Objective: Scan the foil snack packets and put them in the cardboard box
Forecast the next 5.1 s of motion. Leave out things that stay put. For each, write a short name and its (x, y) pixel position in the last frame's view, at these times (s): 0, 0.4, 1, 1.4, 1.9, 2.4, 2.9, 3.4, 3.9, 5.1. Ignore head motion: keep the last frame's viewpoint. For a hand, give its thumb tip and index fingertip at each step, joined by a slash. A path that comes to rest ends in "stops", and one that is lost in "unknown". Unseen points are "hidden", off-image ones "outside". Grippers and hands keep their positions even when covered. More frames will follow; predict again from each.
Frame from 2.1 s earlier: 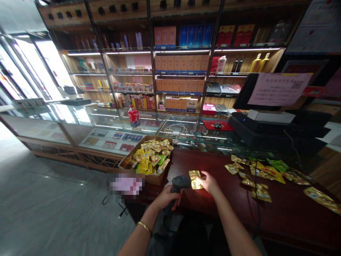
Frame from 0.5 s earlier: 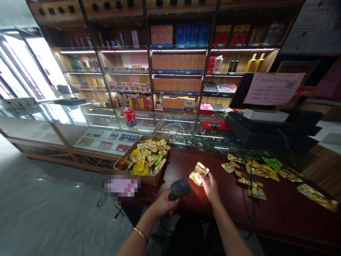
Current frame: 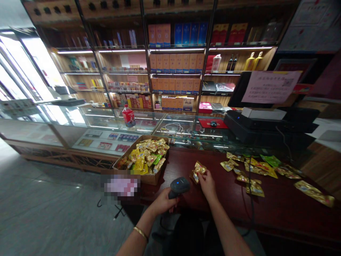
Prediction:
black handheld barcode scanner: (179, 187) (178, 187) (178, 185) (178, 186) (178, 186) (179, 185) (179, 185) (177, 182) (173, 181) (174, 180)
left hand: (182, 201)/(179, 198) (182, 199)/(178, 200) (181, 197)/(178, 196) (181, 199)/(179, 196) (180, 200)/(179, 199) (181, 198)/(180, 194) (181, 197)/(179, 194) (180, 194)/(178, 193) (177, 192)/(176, 192) (178, 188)/(176, 185)
right hand: (198, 173)/(200, 170) (197, 173)/(199, 171) (196, 174)/(198, 172) (196, 173)/(197, 172) (196, 174)/(198, 171) (196, 175)/(197, 171) (200, 173)/(204, 168) (201, 175)/(202, 173) (198, 175)/(198, 169) (161, 134)/(162, 131)

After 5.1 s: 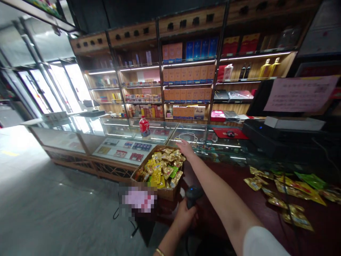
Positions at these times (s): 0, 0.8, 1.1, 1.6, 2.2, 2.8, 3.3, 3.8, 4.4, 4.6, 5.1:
gold foil snack packet: (255, 183) (236, 180) (230, 181) (225, 185) (223, 188) (222, 189) (222, 177) hidden hidden hidden hidden
gold foil snack packet: (275, 200) (275, 200) (275, 200) (275, 200) (275, 200) (275, 200) (275, 200) (275, 200) (271, 192) (242, 185) (220, 187)
left hand: (198, 206)/(195, 202) (200, 204)/(196, 203) (200, 207)/(195, 205) (200, 209)/(196, 210) (199, 211)/(196, 211) (198, 210)/(195, 213) (198, 208)/(195, 205) (197, 208)/(193, 203) (198, 206)/(194, 205) (198, 207)/(194, 206) (199, 209)/(196, 210)
right hand: (177, 143)/(178, 141) (238, 186)/(238, 185) (235, 184)/(233, 176) (221, 191)/(223, 184) (221, 195)/(222, 189) (221, 195)/(222, 188) (221, 181)/(222, 178) (176, 147)/(178, 143) (271, 194)/(280, 195) (246, 193)/(247, 187) (223, 195)/(222, 181)

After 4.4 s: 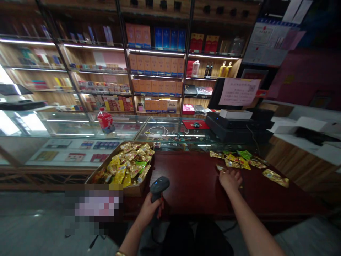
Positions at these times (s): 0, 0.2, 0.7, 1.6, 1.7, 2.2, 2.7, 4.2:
black handheld barcode scanner: (159, 187) (160, 187) (160, 190) (161, 190) (158, 193) (160, 187) (161, 187) (168, 194)
gold foil snack packet: (222, 170) (203, 169) (185, 175) (143, 165) (129, 161) hidden hidden hidden
gold foil snack packet: (236, 183) (236, 183) (236, 183) (236, 183) (236, 183) (236, 183) (211, 176) (190, 179)
left hand: (165, 198)/(162, 197) (165, 199)/(162, 199) (164, 200)/(163, 202) (166, 198)/(164, 195) (166, 198)/(164, 194) (164, 196)/(162, 196) (166, 199)/(163, 196) (170, 207)/(168, 205)
right hand: (222, 172)/(227, 171) (205, 175)/(206, 170) (188, 182)/(187, 169) (144, 168)/(145, 154) (126, 168)/(128, 152) (199, 169)/(201, 163) (209, 175)/(215, 167) (194, 175)/(194, 168)

